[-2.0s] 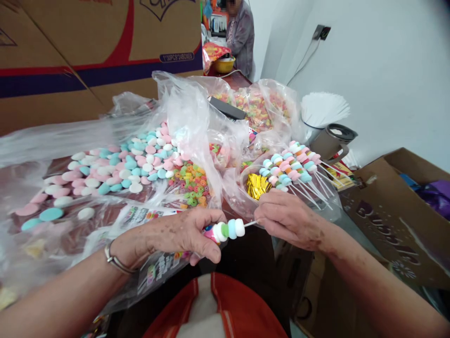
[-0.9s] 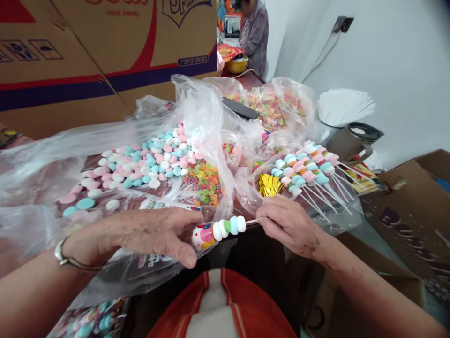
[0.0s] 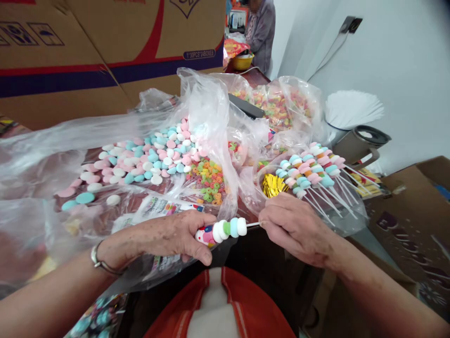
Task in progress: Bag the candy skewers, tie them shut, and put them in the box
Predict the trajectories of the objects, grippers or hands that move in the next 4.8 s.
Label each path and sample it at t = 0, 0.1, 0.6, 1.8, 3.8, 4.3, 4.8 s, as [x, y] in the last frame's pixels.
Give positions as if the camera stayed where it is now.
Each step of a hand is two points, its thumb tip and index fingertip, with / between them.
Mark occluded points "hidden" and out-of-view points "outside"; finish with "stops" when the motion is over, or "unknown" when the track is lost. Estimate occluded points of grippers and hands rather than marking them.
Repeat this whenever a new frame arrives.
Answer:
white, green and blue candy skewer: [217, 233] [219, 232] [213, 233] [213, 236] hidden hidden [210, 207]
clear printed candy bag: [172, 255] [174, 254] [177, 260] [173, 253] hidden hidden [197, 205]
left hand: [219, 269]/[211, 248] [219, 266]/[210, 245] [223, 265]/[217, 241] [207, 294]/[204, 253] unknown
right hand: [266, 220]/[267, 233] [268, 220]/[272, 235] [251, 221]/[255, 233] [260, 216]/[264, 226] unknown

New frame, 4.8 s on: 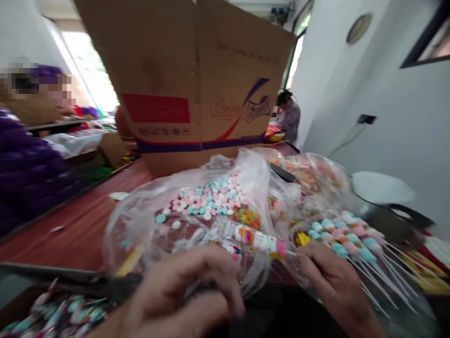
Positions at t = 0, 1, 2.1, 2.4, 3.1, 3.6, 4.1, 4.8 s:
white, green and blue candy skewer: [263, 242] [273, 254] [265, 263] [263, 256] [263, 254] [266, 249] [267, 257] [279, 262]
clear printed candy bag: [253, 238] [265, 255] [259, 263] [259, 257] [260, 257] [263, 253] [260, 260] hidden
left hand: [222, 278]/[237, 271] [292, 251]/[282, 260] unknown
right hand: [302, 257]/[298, 267] [307, 247]/[310, 260] [287, 250]/[294, 263] [286, 247]/[291, 259] [285, 234]/[277, 222] [279, 234]/[279, 237] [289, 245]/[279, 249] [289, 266]/[294, 281]

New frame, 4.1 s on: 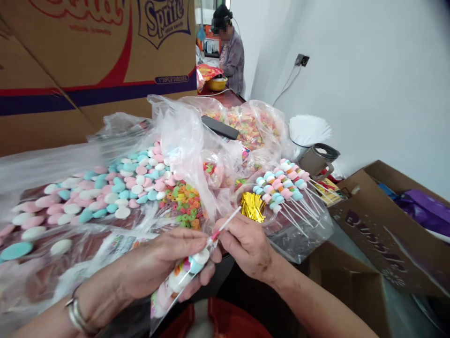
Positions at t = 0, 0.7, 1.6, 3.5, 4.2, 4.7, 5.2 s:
white, green and blue candy skewer: [191, 265] [215, 250] [192, 239] hidden [191, 215] hidden hidden
clear printed candy bag: [180, 277] hidden [188, 248] hidden [198, 209] hidden hidden
clear printed candy bag: hidden [124, 255] [124, 255] [124, 255] [124, 255] [124, 255] [128, 271]
left hand: [210, 240]/[217, 261] [221, 256]/[215, 267] [211, 215]/[205, 226] [238, 221]/[243, 215] [192, 207]/[198, 210] unknown
right hand: [221, 234]/[211, 241] [225, 254]/[232, 264] [259, 200]/[255, 202] [245, 210]/[240, 216] [198, 230]/[188, 243] [187, 246]/[180, 254] [191, 256]/[181, 263]

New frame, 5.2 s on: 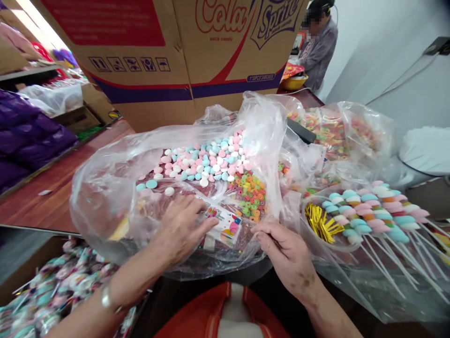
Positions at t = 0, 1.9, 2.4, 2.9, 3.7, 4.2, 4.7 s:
clear printed candy bag: [217, 222] [311, 229] [277, 224] [269, 217] [268, 218] [268, 229] [263, 244]
pink, orange and blue candy skewer: hidden hidden hidden [347, 221] [331, 234] [316, 231] [301, 239]
left hand: [210, 218]/[202, 216] [299, 226]/[289, 236] [285, 216]/[277, 225] [279, 209]/[269, 222] [283, 213]/[264, 223] [287, 238]/[271, 240] [284, 257]/[268, 247]
right hand: [260, 235]/[252, 236] [364, 232]/[348, 248] [422, 241]/[403, 238] [423, 259]/[399, 245] [406, 264]/[387, 253] [376, 250]/[362, 246] [357, 250]/[346, 255]

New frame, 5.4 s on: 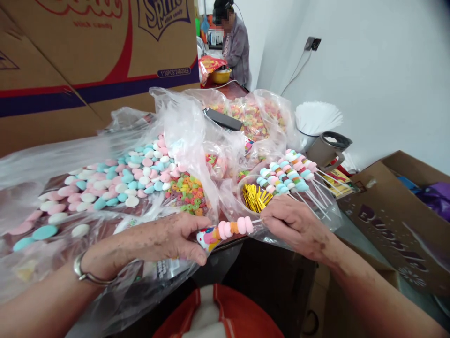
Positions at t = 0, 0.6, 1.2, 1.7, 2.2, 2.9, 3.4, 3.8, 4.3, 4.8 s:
clear printed candy bag: [172, 257] [163, 270] [147, 275] [146, 279] [140, 248] [131, 207] [147, 201] [154, 204] [162, 203] [160, 204]
pink, orange and blue candy skewer: [225, 230] [215, 241] [208, 245] [203, 246] [189, 238] [167, 226] [175, 220] [178, 215] [179, 217] [176, 220]
left hand: [210, 265]/[205, 252] [209, 287]/[206, 261] [210, 275]/[199, 259] [212, 284]/[214, 247] [221, 264]/[239, 229] [150, 183]/[149, 186] [162, 180]/[164, 183] [169, 185]/[166, 190] [182, 190]/[178, 200] unknown
right hand: [266, 217]/[268, 232] [258, 227]/[258, 240] [251, 230]/[255, 245] [246, 232]/[248, 250] [233, 248]/[226, 256] [210, 250]/[200, 256] [202, 243]/[199, 257] [212, 235]/[202, 237] [202, 241]/[199, 254] [209, 243]/[201, 250]

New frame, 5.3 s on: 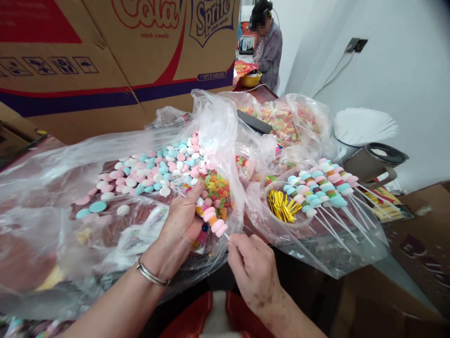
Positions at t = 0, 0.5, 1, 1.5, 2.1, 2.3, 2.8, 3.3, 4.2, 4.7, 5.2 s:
clear printed candy bag: [191, 197] [194, 197] [193, 196] [186, 198] [200, 203] [191, 199] [198, 192] [196, 190] [200, 195] [204, 197] [202, 190]
pink, orange and blue candy skewer: [210, 215] [207, 218] [208, 215] [205, 216] [211, 213] [207, 215] [209, 207] [207, 204] [205, 201] [207, 200] [205, 195]
left hand: [205, 181]/[203, 190] [206, 182]/[205, 193] [211, 185]/[209, 201] [183, 174]/[198, 178] [203, 188]/[209, 194] [193, 180]/[200, 182] [206, 182]/[208, 192] [212, 187]/[216, 191] [221, 192]/[221, 197] [216, 185]/[216, 194] [223, 192]/[228, 197]
right hand: [236, 244]/[228, 254] [227, 251]/[224, 264] [229, 246]/[222, 256] [230, 241]/[227, 250] [229, 237]/[225, 248] [229, 241]/[225, 250] [232, 237]/[224, 244] [230, 232]/[223, 238] [222, 225]/[218, 237] [223, 226]/[225, 238] [225, 226]/[218, 229]

